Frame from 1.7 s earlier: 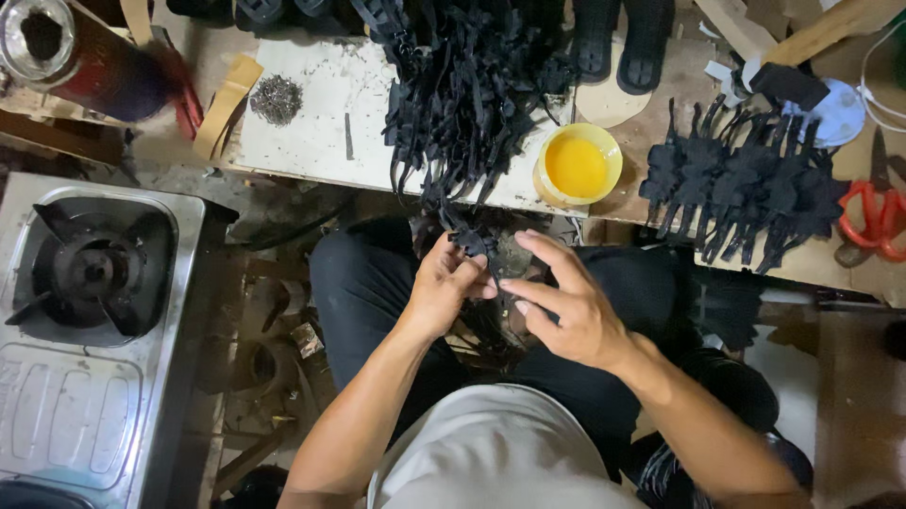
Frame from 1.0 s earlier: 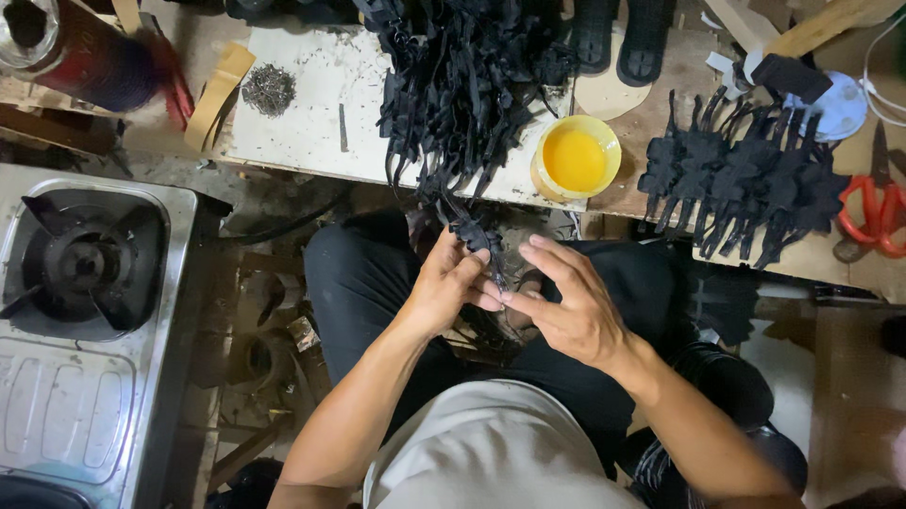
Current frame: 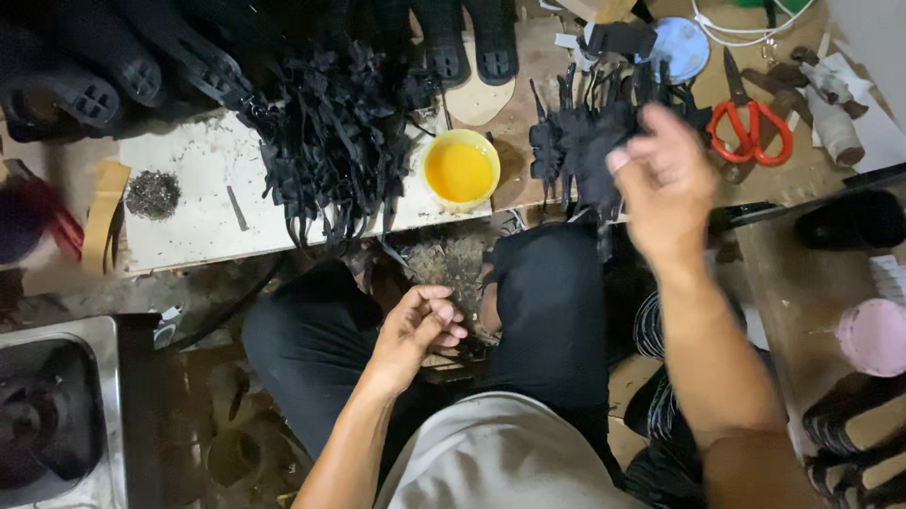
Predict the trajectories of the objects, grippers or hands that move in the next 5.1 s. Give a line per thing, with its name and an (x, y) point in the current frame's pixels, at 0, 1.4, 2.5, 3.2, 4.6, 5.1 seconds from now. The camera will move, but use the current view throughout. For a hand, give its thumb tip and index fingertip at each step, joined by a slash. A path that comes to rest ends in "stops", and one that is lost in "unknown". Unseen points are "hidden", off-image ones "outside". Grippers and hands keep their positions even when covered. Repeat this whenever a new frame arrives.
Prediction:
black flower-shaped sandal strap: hidden (256, 140) (378, 237) (390, 283) (424, 345) (425, 350)
left hand: (446, 308)/(450, 294) (210, 165)/(209, 156) (402, 300)/(396, 289) (339, 258)/(352, 232) (416, 299)/(416, 282) (403, 300)/(411, 276)
right hand: (616, 160)/(648, 116) (553, 217)/(549, 193) (400, 241)/(402, 181) (427, 288)/(417, 233) (439, 209)/(446, 177) (457, 242)/(457, 235)

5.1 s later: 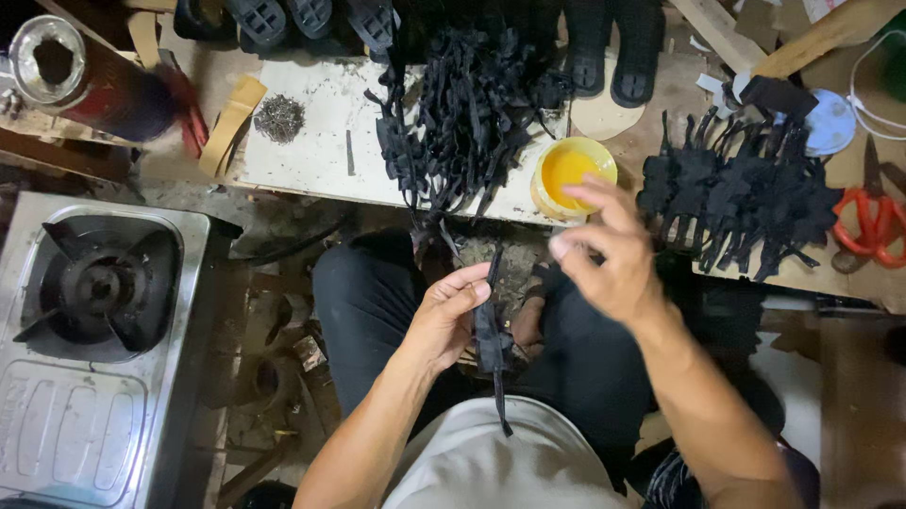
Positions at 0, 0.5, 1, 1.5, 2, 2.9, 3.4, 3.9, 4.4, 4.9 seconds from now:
black flower-shaped sandal strap: (491, 344) (498, 351) (484, 367) (483, 320) (507, 275) (490, 253) (500, 252) (528, 274) (770, 230) hidden
left hand: (485, 289)/(497, 268) (491, 294)/(503, 269) (483, 316)/(506, 280) (472, 277)/(471, 241) (507, 318)/(502, 327) (500, 281)/(501, 289) (503, 283)/(499, 293) (526, 308)/(520, 320) (524, 337)/(531, 326) (455, 276)/(462, 268)
right hand: (561, 248)/(563, 242) (526, 290)/(504, 275) (541, 278)/(515, 265) (497, 331)/(507, 265) (518, 283)/(540, 226) (527, 327)/(504, 311) (543, 329)/(513, 322) (556, 306)/(559, 275) (764, 261)/(842, 224) (828, 260)/(865, 239)

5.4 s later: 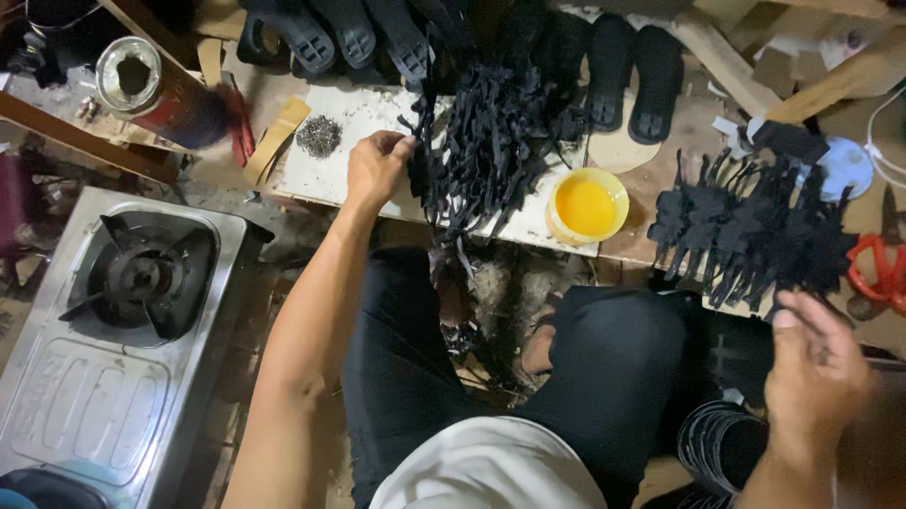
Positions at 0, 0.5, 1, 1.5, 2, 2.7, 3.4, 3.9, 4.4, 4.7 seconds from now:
black flower-shaped sandal strap: (422, 167) (348, 118) (497, 361) (491, 380) (472, 375) (474, 358) (479, 376) (499, 349) (521, 313) (516, 315)
left hand: (413, 137)/(406, 138) (325, 70)/(319, 61) (525, 319)/(533, 319) (516, 339)/(523, 336) (491, 328)/(495, 326) (489, 313)/(510, 298) (499, 334)/(516, 303) (497, 309)/(493, 277) (501, 344)/(512, 350) (512, 351)/(512, 357)
right hand: (784, 317)/(799, 299) (738, 306)/(748, 289) (535, 311)/(552, 257) (529, 327)/(532, 275) (585, 245)/(598, 222) (551, 301)/(550, 286) (546, 308)/(524, 292) (508, 335)/(532, 276) (527, 306)/(547, 246) (519, 310)/(528, 254)

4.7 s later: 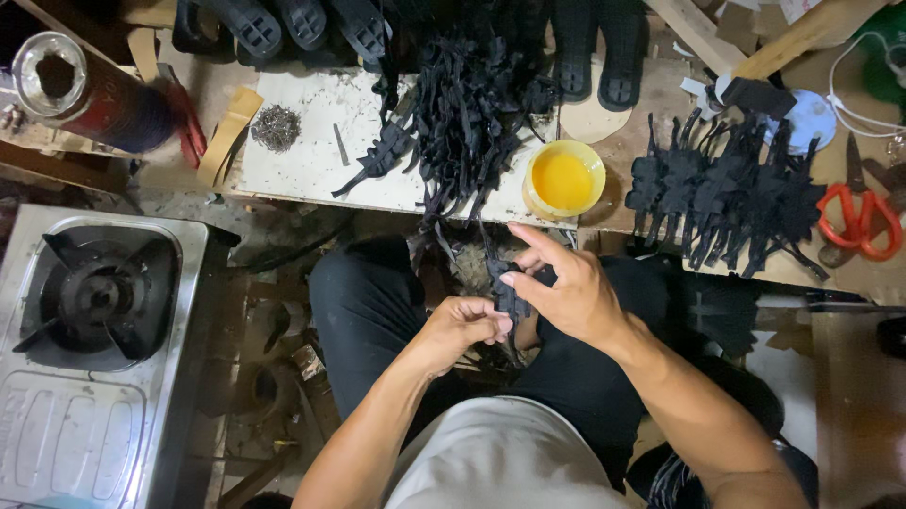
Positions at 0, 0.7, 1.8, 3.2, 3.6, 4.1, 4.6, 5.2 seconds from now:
black flower-shaped sandal strap: (507, 287) (485, 256) (488, 248) hidden hidden hidden hidden hidden
black flower-shaped sandal strap: (386, 150) (386, 150) (386, 150) (386, 150) (388, 139) (437, 228) (492, 312) (480, 339)
left hand: (505, 324)/(506, 330) (475, 283)/(483, 285) (480, 280)/(485, 281) (407, 205)/(410, 202) (392, 151)/(377, 120) (431, 225)/(419, 207) (476, 277)/(477, 265) (473, 292)/(476, 282)
right hand: (511, 282)/(514, 224) (533, 288)/(525, 267) (536, 316)/(517, 311) (679, 247)/(695, 223) (647, 272)/(653, 248) (541, 286)/(547, 250) (498, 312)/(515, 255) (546, 232)/(566, 191)

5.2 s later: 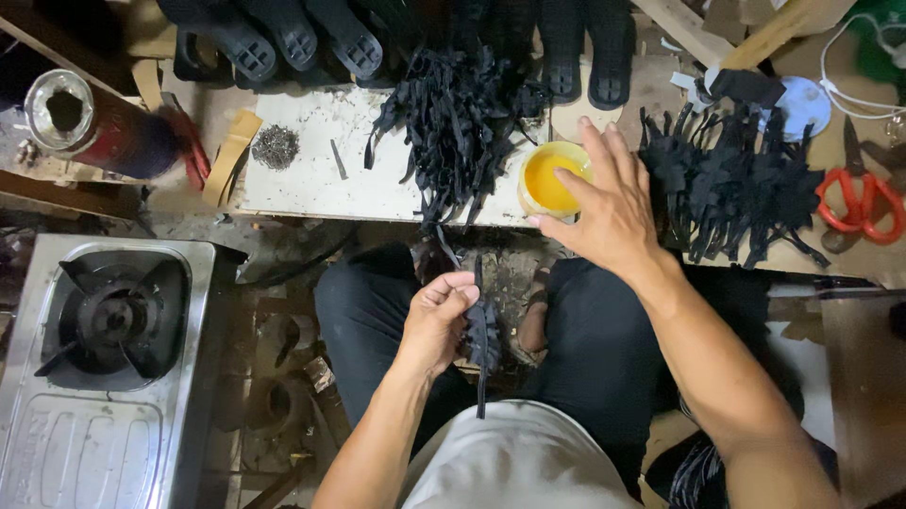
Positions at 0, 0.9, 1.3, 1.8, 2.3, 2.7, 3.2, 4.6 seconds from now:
black flower-shaped sandal strap: (483, 336) (503, 343) (491, 365) (489, 362) (500, 282) (502, 274) (483, 261) (486, 241)
left hand: (473, 289)/(476, 279) (494, 297)/(502, 275) (488, 313)/(508, 281) (485, 313)/(505, 280) (473, 277)/(477, 248) (510, 318)/(511, 323) (491, 298)/(495, 298) (492, 277)/(495, 282)
right hand: (541, 225)/(559, 183) (527, 286)/(503, 276) (539, 275)/(518, 264) (536, 276)/(514, 264) (512, 289)/(528, 230) (514, 273)/(526, 215) (545, 221)/(560, 190) (538, 312)/(515, 305)

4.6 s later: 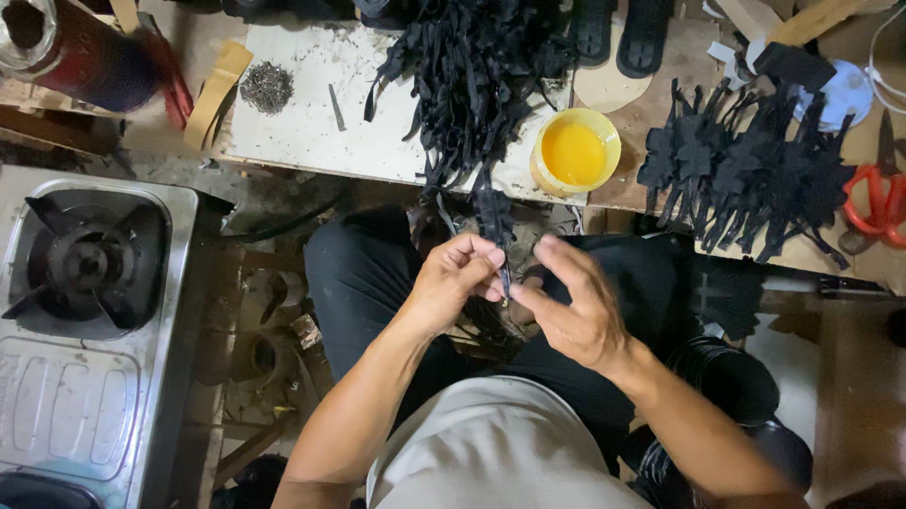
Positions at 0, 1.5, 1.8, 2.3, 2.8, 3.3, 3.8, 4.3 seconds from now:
black flower-shaped sandal strap: hidden hidden (413, 47) (406, 61) (513, 230) (508, 282) (482, 309) (496, 316)
left hand: (496, 253)/(498, 259) (447, 191)/(446, 220) (391, 69)/(381, 61) (395, 81)/(392, 64) (516, 259)/(491, 199) (495, 245)/(502, 241) (481, 264)/(489, 246) (498, 265)/(514, 238)
right hand: (542, 295)/(521, 286) (735, 225)/(759, 204) (705, 238)/(721, 212) (663, 254)/(673, 224) (529, 252)/(569, 189) (519, 271)/(535, 212) (563, 186)/(581, 152) (526, 268)/(524, 226)

